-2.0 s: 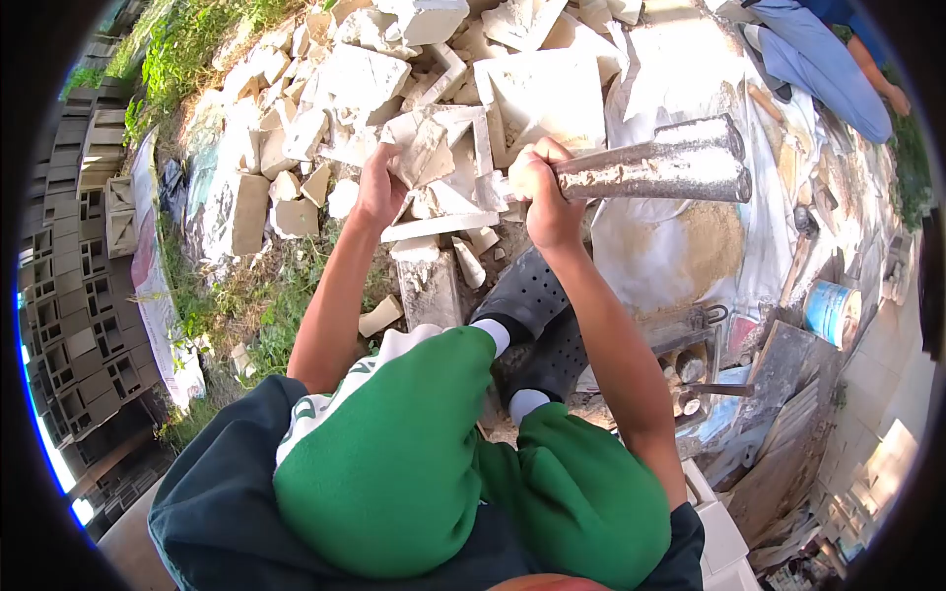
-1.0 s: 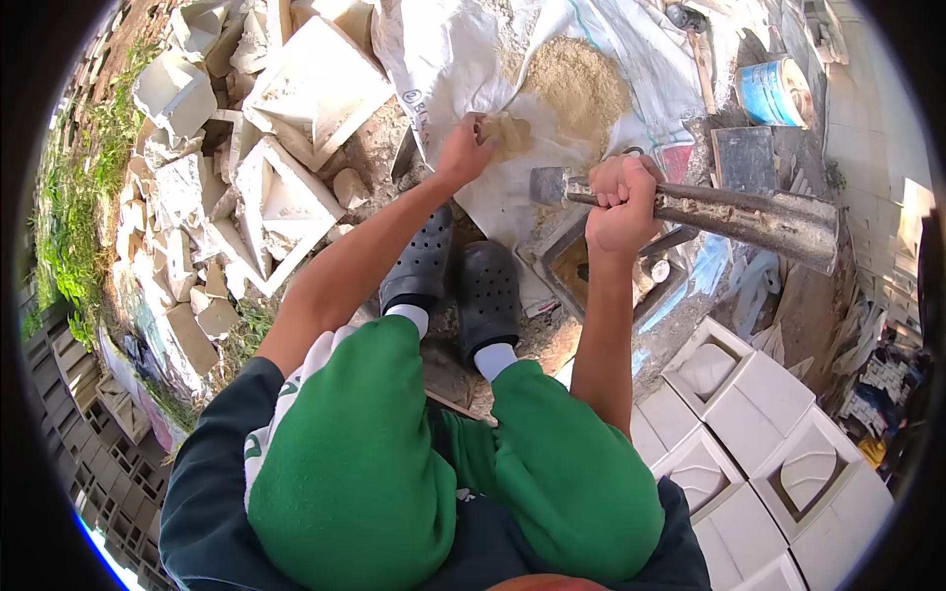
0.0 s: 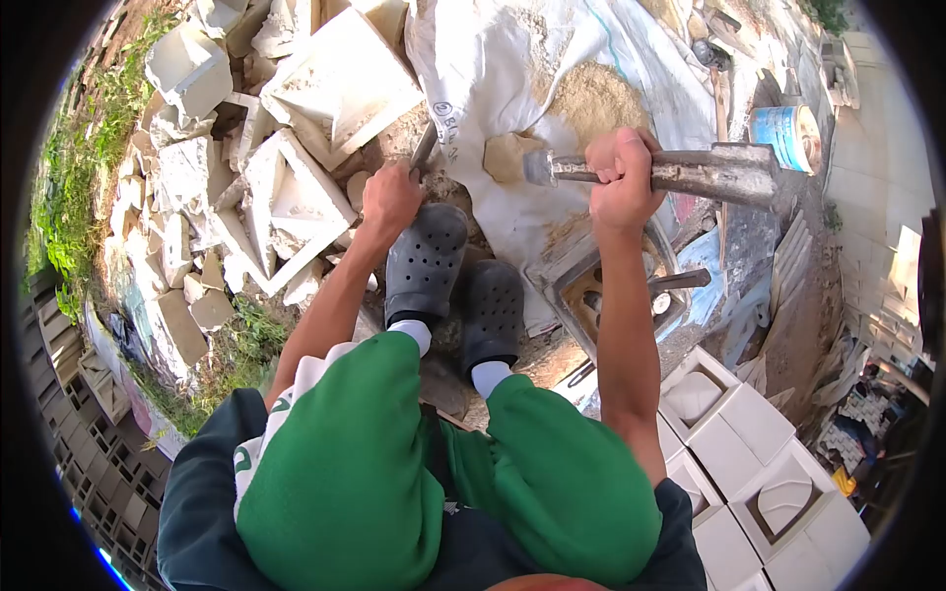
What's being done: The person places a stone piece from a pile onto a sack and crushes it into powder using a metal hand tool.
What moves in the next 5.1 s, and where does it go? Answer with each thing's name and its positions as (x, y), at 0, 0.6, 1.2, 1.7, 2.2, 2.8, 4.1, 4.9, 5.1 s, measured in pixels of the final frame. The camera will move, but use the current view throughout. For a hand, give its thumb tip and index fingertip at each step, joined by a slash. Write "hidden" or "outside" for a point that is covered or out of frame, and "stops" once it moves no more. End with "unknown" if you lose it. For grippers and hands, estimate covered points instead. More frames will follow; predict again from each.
heavy metal pounding tool: (658, 171) (616, 153) (638, 138) (640, 142) (642, 137) (643, 140) (617, 117) (650, 132) (703, 139)
flat metal scraper blade: (421, 151) (397, 151) (402, 162) stops
left hand: (417, 172)/(405, 175) (407, 147)/(379, 156) (458, 166)/(445, 176) stops
right hand: (624, 129)/(625, 164) (585, 125)/(584, 150) (601, 107)/(608, 138) (606, 113)/(614, 139) (608, 103)/(612, 134) (605, 113)/(609, 143) (593, 85)/(588, 113) (646, 96)/(640, 130) (733, 102)/(730, 157)

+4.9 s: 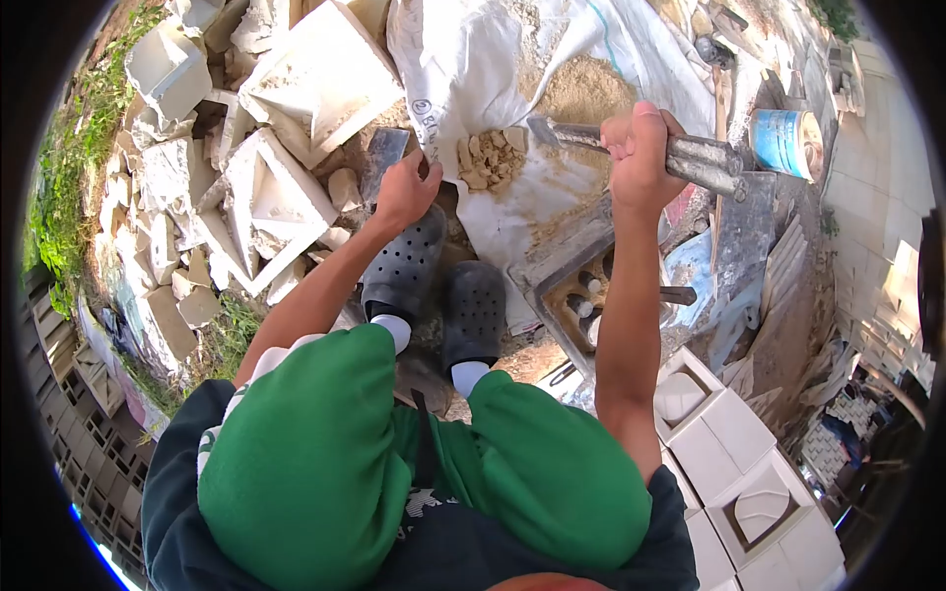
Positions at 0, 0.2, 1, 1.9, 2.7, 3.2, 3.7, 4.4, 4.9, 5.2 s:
heavy metal pounding tool: (639, 146) (695, 171) (625, 141) (603, 142) (709, 169) (683, 164) (697, 182) (599, 120) (605, 140) (700, 174)
right hand: (637, 106)/(628, 143) (735, 132)/(724, 192) (619, 105)/(612, 145) (601, 101)/(591, 139) (740, 109)/(719, 168) (708, 108)/(683, 158) (700, 121)/(680, 159) (596, 74)/(587, 107) (599, 95)/(594, 135) (734, 139)/(711, 178)

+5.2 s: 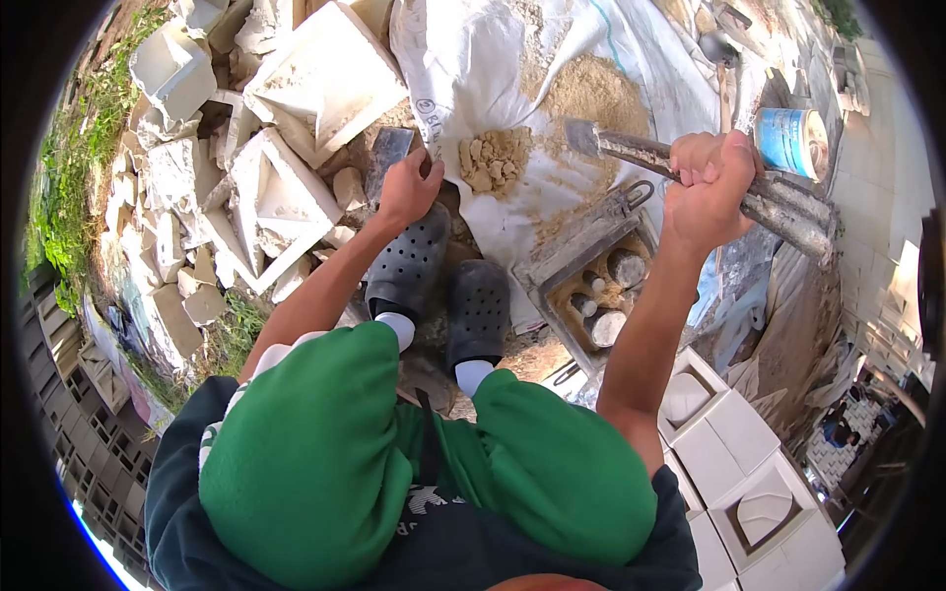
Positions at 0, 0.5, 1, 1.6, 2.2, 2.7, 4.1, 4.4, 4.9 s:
heavy metal pounding tool: (701, 171) (642, 165) (617, 153) (630, 136) (662, 160) (602, 140) (609, 132) (604, 143) (601, 183)
right hand: (735, 136)/(712, 176) (658, 125)/(648, 163) (623, 111)/(616, 152) (628, 83)/(615, 129) (668, 101)/(656, 154) (604, 97)/(593, 132) (601, 87)/(598, 127) (597, 101)/(596, 143) (604, 138)/(599, 178)

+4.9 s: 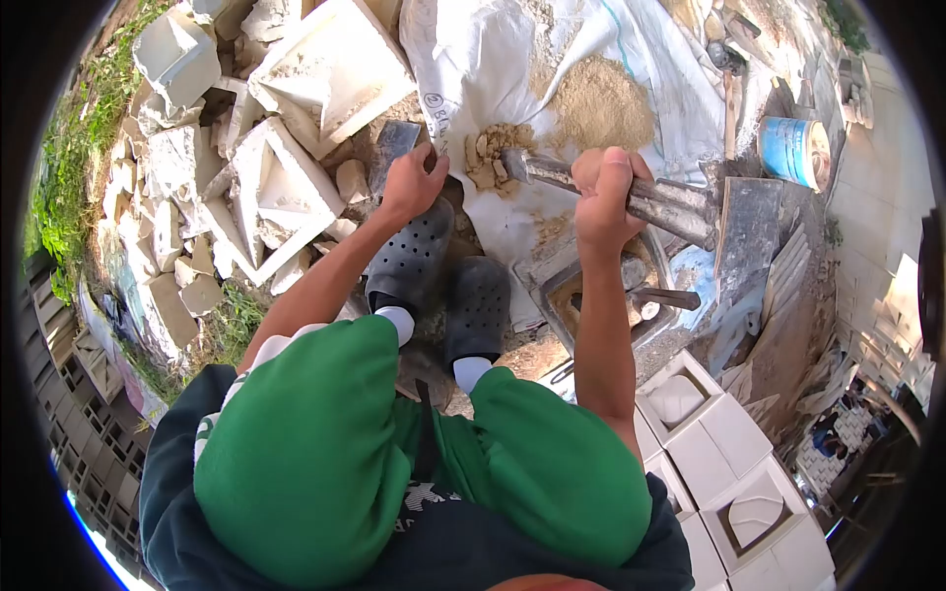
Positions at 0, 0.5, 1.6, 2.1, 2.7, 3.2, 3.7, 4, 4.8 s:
heavy metal pounding tool: (612, 188) (626, 165) (688, 164) (590, 140) (599, 142) (639, 204) (579, 162) (672, 186) (702, 170)
left hand: (447, 160)/(432, 165) (446, 160)/(433, 164) (446, 158)/(431, 163) (434, 146)/(423, 140) outside (616, 93)/(592, 18) (464, 92)/(473, 43) (476, 134)/(490, 84) (482, 172)/(497, 134)
right hand: (617, 143)/(610, 182) (625, 129)/(619, 174) (665, 106)/(655, 152) (569, 111)/(560, 145) (573, 104)/(552, 131) (680, 128)/(667, 172) (577, 106)/(568, 147) (674, 102)/(647, 157) (722, 99)/(706, 141)

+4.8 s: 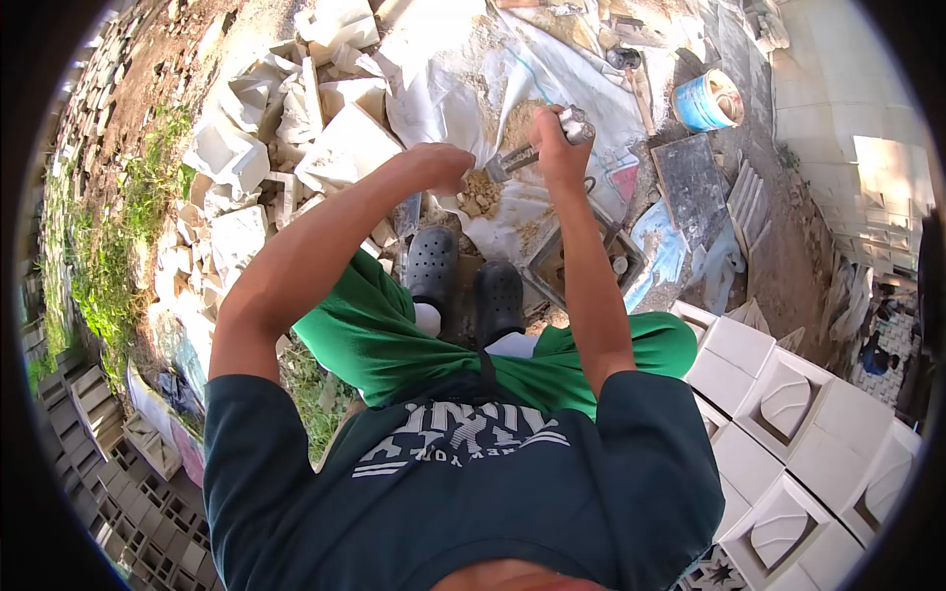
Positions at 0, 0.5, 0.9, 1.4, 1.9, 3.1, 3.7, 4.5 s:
heavy metal pounding tool: (540, 145) (540, 153) (531, 150) (532, 158) (564, 152) (526, 153) (555, 177) (523, 190)
left hand: (460, 188)/(463, 169) (465, 179)/(473, 163) (463, 174)/(473, 164) (450, 178)/(455, 168) (448, 174)/(455, 168) (456, 173)/(467, 159) stops
right hand: (536, 112)/(535, 133) (534, 119)/(531, 139) (527, 122)/(526, 136) (531, 134)/(534, 151) (572, 127)/(567, 138) (521, 126)/(522, 137) (566, 145)/(565, 150) (520, 164)/(520, 171)

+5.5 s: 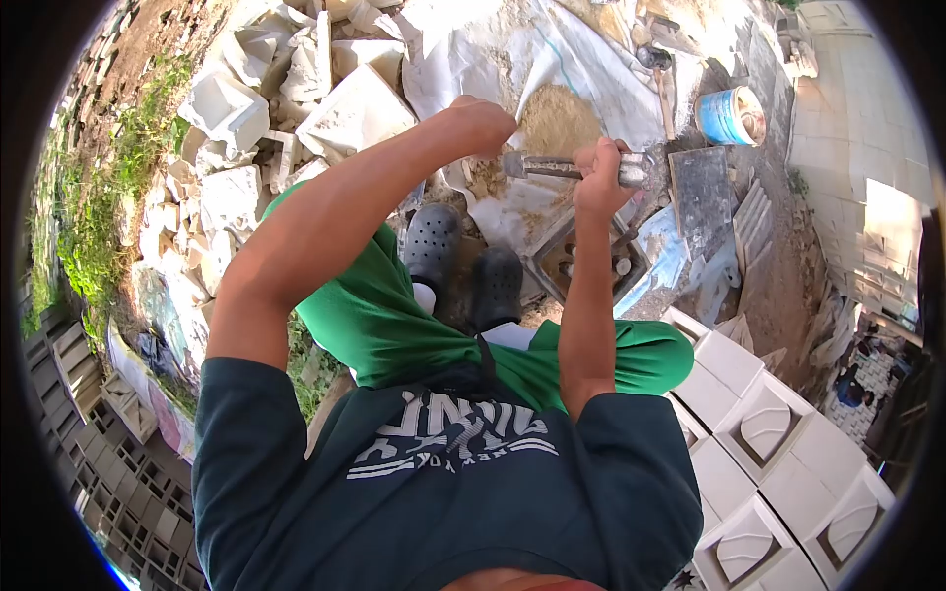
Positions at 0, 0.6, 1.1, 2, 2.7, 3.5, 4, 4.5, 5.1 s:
heavy metal pounding tool: (576, 167) (570, 160) (566, 162) (564, 145) (538, 145) (570, 152) (569, 136) (569, 135) (557, 151)
left hand: (476, 143)/(487, 141) (476, 140)/(486, 135) (474, 134)/(485, 132) (476, 135)/(490, 132) (470, 119)/(479, 118) (472, 118)/(482, 117) (464, 116)/(471, 119) (459, 112)/(469, 113) (465, 109)/(472, 111)
right hand: (601, 141)/(595, 152) (583, 129)/(578, 134) (581, 129)/(574, 143) (575, 110)/(569, 118) (550, 118)/(552, 119) (574, 123)/(572, 138) (579, 101)/(579, 114) (576, 99)/(575, 118) (559, 120)/(559, 130)

